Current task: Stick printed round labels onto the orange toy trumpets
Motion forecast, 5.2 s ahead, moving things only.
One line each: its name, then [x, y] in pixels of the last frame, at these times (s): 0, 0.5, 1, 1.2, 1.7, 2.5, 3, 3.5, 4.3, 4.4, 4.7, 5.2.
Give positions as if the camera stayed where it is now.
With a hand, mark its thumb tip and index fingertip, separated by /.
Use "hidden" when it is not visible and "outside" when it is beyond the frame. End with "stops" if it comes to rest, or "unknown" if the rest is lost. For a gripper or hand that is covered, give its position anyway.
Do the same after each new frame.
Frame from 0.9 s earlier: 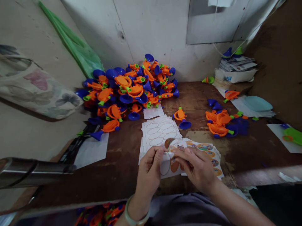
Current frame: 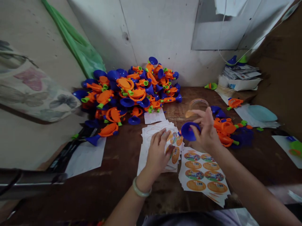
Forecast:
orange toy trumpet: [190, 131] [166, 157] [165, 164] [164, 165] [166, 162] [163, 169] [162, 165] [161, 165] [158, 161] [156, 164] [160, 160] [161, 158]
sheet of printed oval labels: [171, 148] [156, 142] stops
orange oval label: [191, 114] [191, 159] [178, 160] [178, 161] [177, 160] [172, 166] [169, 165] [165, 165] hidden hidden hidden hidden
oval cartoon label: [199, 103] [224, 117] [201, 124] [200, 128] [197, 126] [199, 123] [197, 125] [179, 124] [154, 145] [147, 176] [169, 165] [167, 163]
left hand: [170, 146]/[172, 133] [159, 155]/[159, 141] [171, 178]/[164, 161] [173, 176]/[166, 162] [170, 168]/[166, 160] [168, 172]/[166, 167] [166, 172]/[163, 165] [165, 168]/[154, 152] [167, 172]/[154, 149] [161, 167]/[152, 149] [162, 168]/[153, 146] [169, 178]/[155, 147]
right hand: [191, 128]/[201, 109] [195, 151]/[230, 120] [176, 161]/[207, 131] [175, 161]/[205, 131] [176, 160]/[205, 132] [180, 150]/[206, 129] [178, 150]/[202, 130] [177, 150]/[189, 125] [154, 207]/[164, 166] [156, 209]/[162, 169] [174, 153]/[180, 152] [169, 159]/[179, 155]

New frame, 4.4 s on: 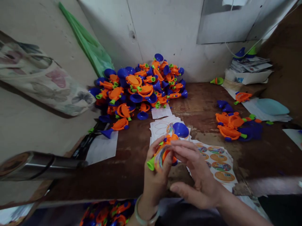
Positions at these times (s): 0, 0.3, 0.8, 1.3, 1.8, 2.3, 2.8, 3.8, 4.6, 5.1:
orange toy trumpet: [168, 149] [171, 146] [174, 143] [174, 143] [173, 145] [172, 145] [157, 150] [131, 158] stops
sheet of printed oval labels: [169, 131] [169, 131] [169, 131] [169, 131] [169, 131] [169, 131] [169, 131] [178, 137] [182, 133] [175, 133]
oval cartoon label: [161, 157] [180, 150] [178, 147] [179, 146] [176, 150] [174, 149] [161, 151] [132, 158] stops
orange oval label: hidden hidden hidden hidden hidden hidden [182, 148] [186, 157] [193, 150] [184, 146]
oval cartoon label: hidden hidden hidden hidden hidden hidden [175, 145] [178, 151] [187, 145] [204, 142]
left hand: [172, 153]/[162, 138] [173, 152]/[163, 136] [181, 160]/[166, 135] [174, 151]/[165, 136] [174, 155]/[164, 141] [172, 155]/[162, 141] [154, 155]/[148, 145] [172, 145]/[170, 137] [180, 141]/[175, 136] [166, 133]/[163, 128]
right hand: [170, 184]/[175, 149] [184, 139]/[189, 139] [179, 145]/[189, 141] [179, 147]/[188, 142] [182, 141]/[184, 141] [182, 138]/[192, 128] [184, 127]/[191, 113] [192, 130]/[194, 124] [192, 136]/[191, 138] [196, 141]/[196, 131]

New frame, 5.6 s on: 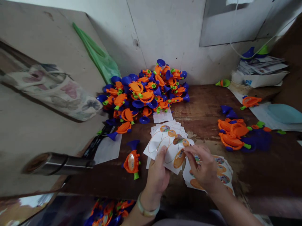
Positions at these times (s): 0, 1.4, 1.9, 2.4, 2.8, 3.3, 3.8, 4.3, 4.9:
orange toy trumpet: [123, 129] [169, 153] [168, 152] [166, 159] [163, 153] [166, 155] [168, 153] stops
sheet of printed oval labels: [169, 148] [166, 133] stops
orange oval label: [179, 158] [178, 121] [179, 116] [172, 125] [189, 136] [170, 154] stops
oval cartoon label: [197, 158] [193, 116] [194, 112] [197, 122] [225, 107] [193, 117] [197, 114] [196, 115] [196, 118]
left hand: [167, 144]/[164, 137] [149, 156]/[140, 140] [168, 159]/[163, 140] [173, 161]/[165, 150] [159, 156]/[155, 140] [169, 170]/[161, 145] [170, 161]/[163, 144] [170, 159]/[164, 145] [168, 157]/[163, 145]
right hand: [188, 150]/[184, 150] [179, 139]/[197, 122] [172, 151]/[197, 123] [164, 159]/[191, 125] [191, 139]/[219, 118] [175, 152]/[198, 126] [176, 152]/[198, 127] [177, 152]/[200, 127] [179, 149]/[202, 128]

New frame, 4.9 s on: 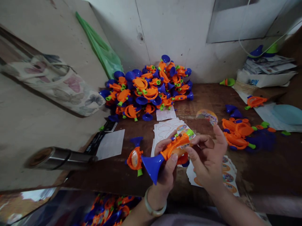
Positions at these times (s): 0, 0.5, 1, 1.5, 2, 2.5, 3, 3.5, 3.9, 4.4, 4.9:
oval cartoon label: [207, 116] [206, 115] [211, 119] [201, 112] [161, 166] [180, 153] stops
left hand: [177, 154]/[170, 143] [175, 159]/[168, 147] [174, 158]/[166, 145] [179, 153]/[174, 140] [176, 155]/[167, 137] [174, 162]/[168, 143] [176, 157]/[171, 143] [175, 155]/[169, 142] [173, 156]/[167, 143] [175, 162]/[168, 142] [177, 161]/[170, 142]
right hand: [188, 147]/[213, 126] [188, 145]/[195, 136] [189, 140]/[209, 125] [190, 140]/[208, 120] [174, 172]/[176, 158] [184, 146]/[191, 145] [184, 146]/[192, 147] [183, 146]/[190, 146] [183, 145]/[191, 145] [184, 145]/[193, 145] [184, 146]/[193, 147]

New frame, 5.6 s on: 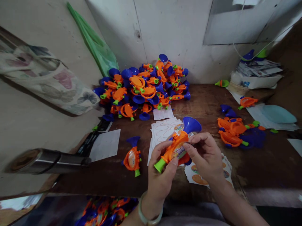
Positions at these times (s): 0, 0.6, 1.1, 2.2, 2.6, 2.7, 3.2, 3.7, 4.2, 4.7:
orange toy trumpet: [176, 147] [174, 150] [116, 153] [116, 160] stops
sheet of printed oval labels: [168, 131] [168, 131] [176, 138] [184, 174] [186, 174] [186, 173] [191, 160] [191, 157] [185, 150] [176, 135]
oval cartoon label: [179, 151] [176, 155] hidden [114, 160] stops
orange oval label: hidden hidden hidden hidden hidden hidden [185, 159] [184, 160] [183, 164] [181, 169]
oval cartoon label: hidden hidden hidden [183, 160] [187, 161] [189, 160] [202, 156] hidden hidden hidden
left hand: [176, 156]/[171, 144] [172, 159]/[166, 147] [129, 157]/[126, 148] [184, 151]/[181, 143] [185, 155]/[185, 147] [185, 155]/[186, 149] [182, 142]/[178, 136] [184, 146]/[182, 140] [180, 130]/[182, 126] [163, 89]/[160, 88]
right hand: [184, 144]/[192, 145] [178, 145]/[196, 129] [185, 134]/[189, 123] [189, 154]/[183, 153] [190, 155]/[184, 157] [192, 156]/[183, 158] [194, 163]/[192, 157] [192, 158]/[187, 150] [193, 167]/[183, 167] [193, 168]/[193, 159]

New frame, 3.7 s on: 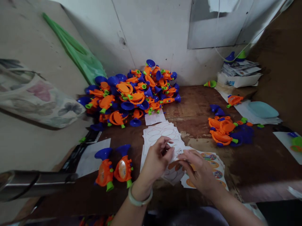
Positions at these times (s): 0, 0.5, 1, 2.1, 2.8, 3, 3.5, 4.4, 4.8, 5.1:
orange toy trumpet: [136, 99] [136, 99] [137, 95] [174, 160] [175, 155] [175, 155] [175, 156] [176, 158] [179, 160] [201, 142]
sheet of printed oval labels: [175, 163] [174, 155] [163, 141] stops
orange oval label: [175, 165] [173, 170] [171, 175] [186, 161] [184, 157] [184, 157] [184, 157] [181, 161] [178, 162] hidden
oval cartoon label: hidden hidden hidden [203, 124] [198, 125] [198, 123] [197, 126] [199, 119] [197, 115] [212, 117]
left hand: [174, 150]/[172, 144] [172, 133]/[174, 129] [152, 94]/[149, 92] [182, 172]/[169, 148] [177, 164]/[168, 146] [177, 163]/[168, 146] [176, 162]/[168, 147] [177, 163]/[167, 150] [174, 160]/[171, 145] [187, 165]/[178, 148]
right hand: [183, 161]/[176, 154] [184, 171]/[174, 173] [185, 172]/[181, 164] [188, 158]/[210, 136] [184, 156]/[208, 135] [184, 156]/[207, 135] [184, 156]/[208, 135] [186, 148]/[196, 132] [186, 149]/[202, 123] [194, 148]/[211, 133]

